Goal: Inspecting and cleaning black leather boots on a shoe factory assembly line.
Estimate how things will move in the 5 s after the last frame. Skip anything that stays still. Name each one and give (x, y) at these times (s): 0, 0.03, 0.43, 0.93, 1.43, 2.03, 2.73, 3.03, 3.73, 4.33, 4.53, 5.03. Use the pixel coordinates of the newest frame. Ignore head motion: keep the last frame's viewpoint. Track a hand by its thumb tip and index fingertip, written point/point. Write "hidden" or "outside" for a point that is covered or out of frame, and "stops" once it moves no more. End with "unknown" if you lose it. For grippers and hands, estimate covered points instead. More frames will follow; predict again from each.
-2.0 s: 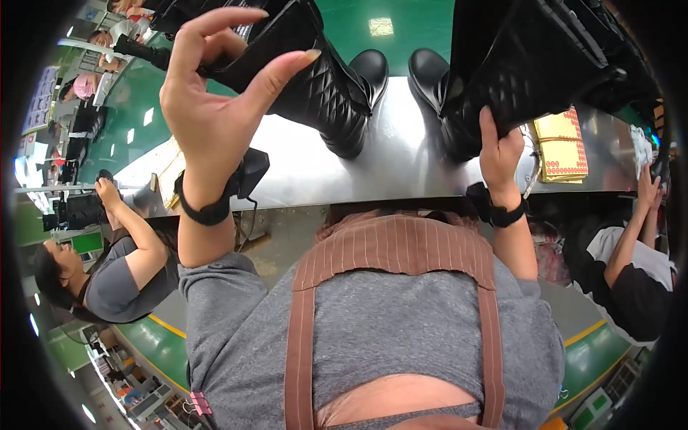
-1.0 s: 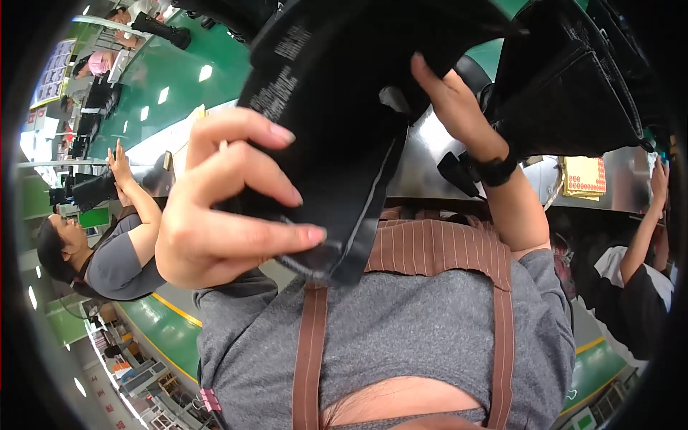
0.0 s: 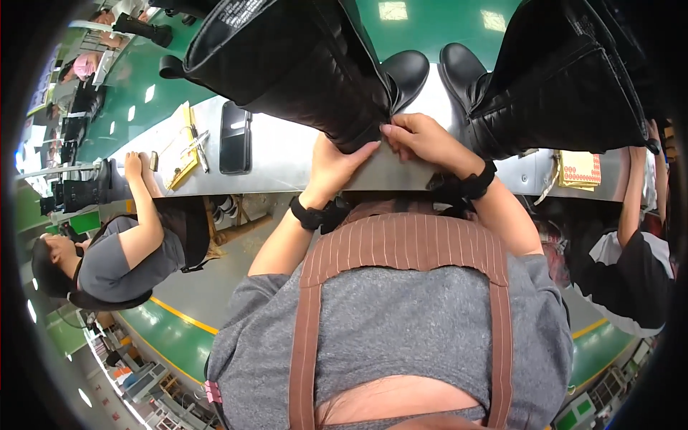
tall black leather boot: (312, 70) (311, 68) (318, 74) (323, 77) (323, 86) stops
tall black leather boot: (548, 91) (548, 91) (548, 91) (548, 91) (541, 84) (545, 89) (550, 84) (538, 88) (525, 81) (519, 86) stops
small brown cleaning block: hidden hidden hidden hidden hidden hidden hidden (522, 137) (504, 110) (509, 129) (525, 129) (511, 120)
left hand: (378, 150)/(361, 124) (377, 148)/(362, 126) (376, 145)/(365, 125) (378, 141)/(357, 122) (451, 131)/(452, 113) (469, 128)/(463, 132) (470, 94)/(473, 104) (462, 71)/(479, 73) (468, 79)/(464, 70) (477, 81)/(471, 75) (475, 81)/(467, 74) (471, 81)/(464, 72)
right hand: (383, 129)/(393, 141) (383, 129)/(393, 142) (382, 69)/(401, 120) (436, 155)/(446, 157) (477, 143)/(495, 122) (479, 147)/(492, 118) (498, 131)/(505, 108) (517, 141)/(531, 121) (495, 108)/(511, 115) (498, 125)/(515, 136) (509, 123)/(524, 135) (500, 117)/(514, 127)

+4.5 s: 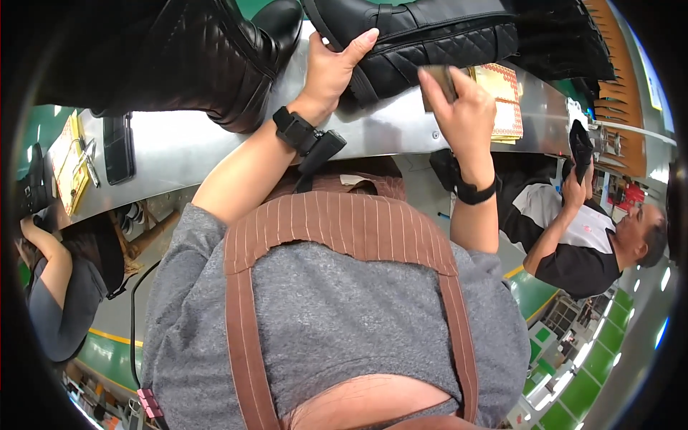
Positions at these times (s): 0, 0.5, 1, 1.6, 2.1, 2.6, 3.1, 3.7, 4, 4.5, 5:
small brown cleaning block: (435, 84) (420, 75) (416, 71) (417, 97) (408, 70) (409, 68) (413, 78) (414, 88) (411, 89) (417, 96) (417, 74)
left hand: (376, 33)/(367, 27) (371, 33)/(363, 25) (365, 31)/(359, 23) (362, 31)/(357, 19) (365, 31)/(359, 19) (366, 33)/(355, 17) (367, 33)/(355, 19) (363, 32)/(354, 20) stops
right hand: (416, 77)/(435, 89) (405, 71)/(423, 81) (408, 73)/(423, 76) (408, 101)/(422, 105) (396, 69)/(415, 78) (398, 65)/(419, 77) (402, 79)/(422, 88) (398, 81)/(420, 90) (394, 84)/(415, 92) (400, 84)/(417, 93) (395, 68)/(416, 79)

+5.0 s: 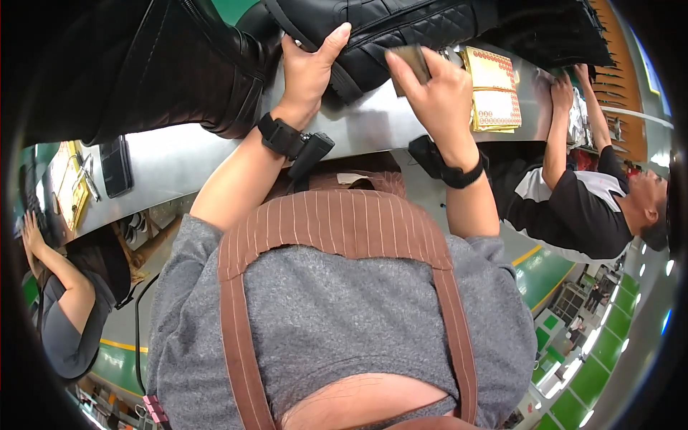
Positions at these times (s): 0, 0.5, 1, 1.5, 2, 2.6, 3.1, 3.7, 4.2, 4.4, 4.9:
tall black leather boot: (409, 24) (408, 23) (407, 23) (400, 25) (398, 24) hidden hidden (396, 26) stops
small brown cleaning block: (409, 66) (399, 63) (395, 66) (396, 74) (415, 87) (412, 75) (405, 77) (407, 91) (410, 87) (404, 79) (391, 73)
left hand: (349, 29)/(337, 16) (345, 29)/(335, 16) (343, 27)/(330, 15) (339, 27)/(324, 13) (338, 27)/(322, 13) unknown
right hand: (386, 61)/(408, 72) (382, 63)/(406, 70) (383, 66)/(403, 71) (385, 78)/(406, 84) (405, 86)/(414, 85) (399, 80)/(411, 78) (393, 81)/(404, 79) (396, 88)/(406, 91) (397, 84)/(409, 90) (392, 79)/(407, 84) (380, 71)/(395, 72)

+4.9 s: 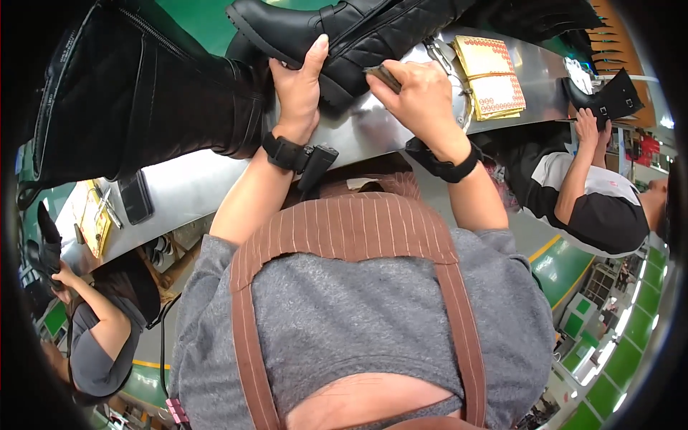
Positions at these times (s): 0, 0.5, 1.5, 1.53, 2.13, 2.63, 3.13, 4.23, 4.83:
tall black leather boot: (151, 102) (151, 102) (151, 102) (151, 102) (151, 102) (151, 102) (151, 102) (156, 126) (93, 263)
tall black leather boot: (382, 27) (379, 23) (425, 12) (422, 13) (428, 30) (428, 22) (416, 21) (425, 41) (224, 139)
small brown cleaning block: (383, 76) (415, 89) hidden hidden hidden hidden hidden hidden (425, 96)
left hand: (325, 40)/(306, 28) (322, 41)/(304, 29) (309, 65)/(329, 85) (307, 69)/(328, 88) (348, 93)/(337, 93) (358, 72)/(365, 97) (292, 183)/(283, 182) (232, 107)/(257, 78) (270, 94)/(246, 52)
right hand: (371, 76)/(387, 75) (397, 89)/(415, 87) (382, 66)/(392, 49) (380, 65)/(390, 47) (369, 109)/(378, 82) (368, 107)/(376, 83) (369, 103)/(375, 84) (382, 94)/(343, 84) (333, 39)/(333, 3)

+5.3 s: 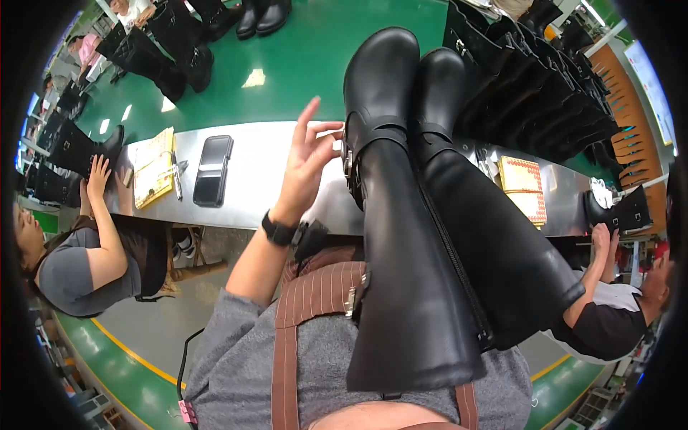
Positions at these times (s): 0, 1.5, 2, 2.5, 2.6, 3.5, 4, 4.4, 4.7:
tall black leather boot: (398, 226) (270, 84) (273, 77) (385, 156) (380, 162) (351, 113) (346, 94) (308, 20) outside
tall black leather boot: (484, 226) (339, 65) (341, 59) (393, 226) (384, 228) (302, 108) (291, 93) (268, 31) outside
left hand: (332, 147)/(324, 105) (256, 140)/(285, 124) (267, 156)/(296, 140) (323, 166)/(345, 172) (320, 163)/(341, 170) (349, 192)/(330, 143) (350, 176)/(310, 137) (335, 69)/(288, 59) (329, 11)/(305, 0)
right hand: (419, 140)/(395, 130) (394, 117)/(368, 114) (386, 139)/(362, 132) (386, 206)/(375, 168) (380, 212)/(368, 168) (359, 213)/(377, 165) (413, 213)/(416, 197) (413, 216)/(415, 205) (412, 235)/(414, 225)

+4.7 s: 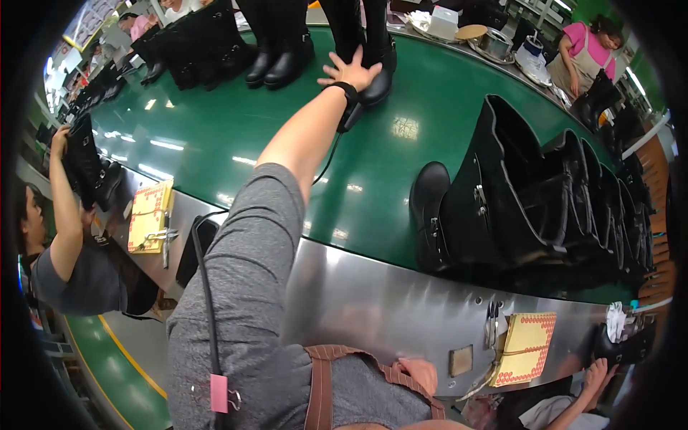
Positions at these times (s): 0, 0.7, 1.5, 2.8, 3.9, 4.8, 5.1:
tall black leather boot: (376, 48) (400, 50) (389, 42) (381, 49) stops
tall black leather boot: (344, 32) (368, 43) (357, 41) (342, 42) stops
pair of black buckled boots: (484, 199) (484, 199) (484, 199) (464, 213) (221, 112) (153, 411) (153, 411)
tall black leather boot: hidden hidden hidden (546, 364) (546, 364) (409, 384) (274, 269)
tall black leather boot: hidden hidden hidden (562, 306) (562, 306) (448, 385) (455, 337)
left hand: (385, 74)/(361, 53) (403, 218)/(399, 197) (391, 98)/(378, 71) (545, 200)/(547, 174) (209, 70)/(194, 47) (398, 356)/(386, 272) (320, 301)/(324, 276)
right hand: (396, 366)/(400, 359) (395, 360)/(400, 358) (389, 364)/(397, 363) (393, 353)/(398, 357) (440, 363)/(457, 355) outside/(583, 387) outside/(569, 353)

